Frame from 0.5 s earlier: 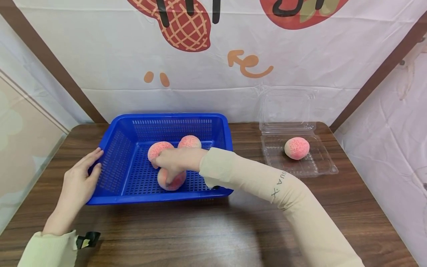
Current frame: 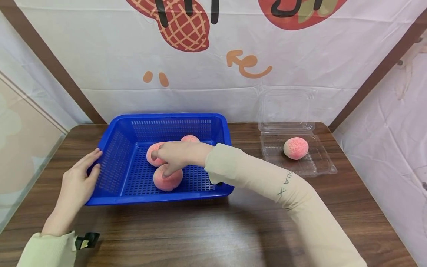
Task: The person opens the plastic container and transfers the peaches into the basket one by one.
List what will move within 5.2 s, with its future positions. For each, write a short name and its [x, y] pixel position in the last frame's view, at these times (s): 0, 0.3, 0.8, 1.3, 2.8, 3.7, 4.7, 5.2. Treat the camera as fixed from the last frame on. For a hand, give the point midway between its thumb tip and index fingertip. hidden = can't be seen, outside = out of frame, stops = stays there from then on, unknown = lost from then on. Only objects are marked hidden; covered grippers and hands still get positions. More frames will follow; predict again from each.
right hand: [150, 169] [151, 164] [158, 156] [172, 153] [201, 148] [219, 144] [238, 137] [249, 135]

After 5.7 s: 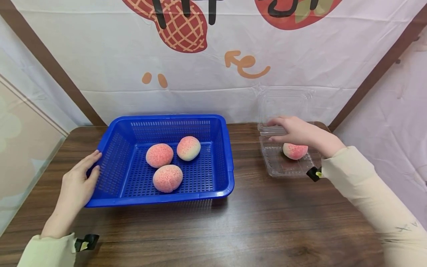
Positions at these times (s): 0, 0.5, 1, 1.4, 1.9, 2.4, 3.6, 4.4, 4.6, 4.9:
right hand: [260, 133] [267, 135] [272, 136] [277, 138] [282, 141] [285, 145] [281, 154] [283, 151] stops

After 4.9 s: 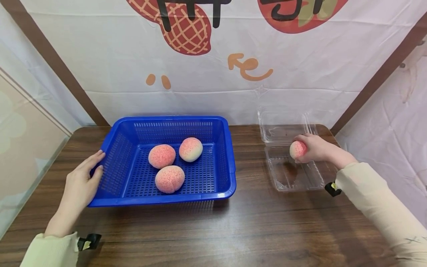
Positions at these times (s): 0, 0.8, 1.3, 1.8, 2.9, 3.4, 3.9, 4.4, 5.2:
pink peach: [300, 150] [298, 141] [294, 138] [291, 136] [279, 132] [272, 132] [267, 132] [256, 134] [241, 135]
clear plastic clamshell container: [295, 148] [300, 155] stops
right hand: [285, 151] [284, 142] [281, 141] [277, 138] [266, 135] [260, 135] [254, 136] [242, 136] [226, 139]

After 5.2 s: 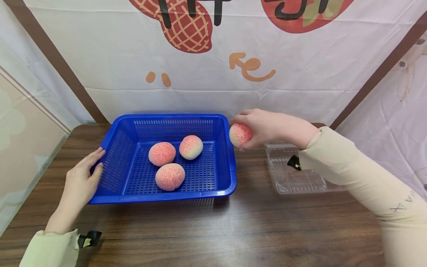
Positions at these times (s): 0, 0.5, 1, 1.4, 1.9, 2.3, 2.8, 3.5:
pink peach: [242, 135] [232, 136] [223, 137] [215, 137] [206, 140] [198, 144] [192, 149] [189, 159]
right hand: [227, 138] [218, 139] [209, 140] [200, 140] [191, 144] [186, 147] [181, 153] [177, 162]

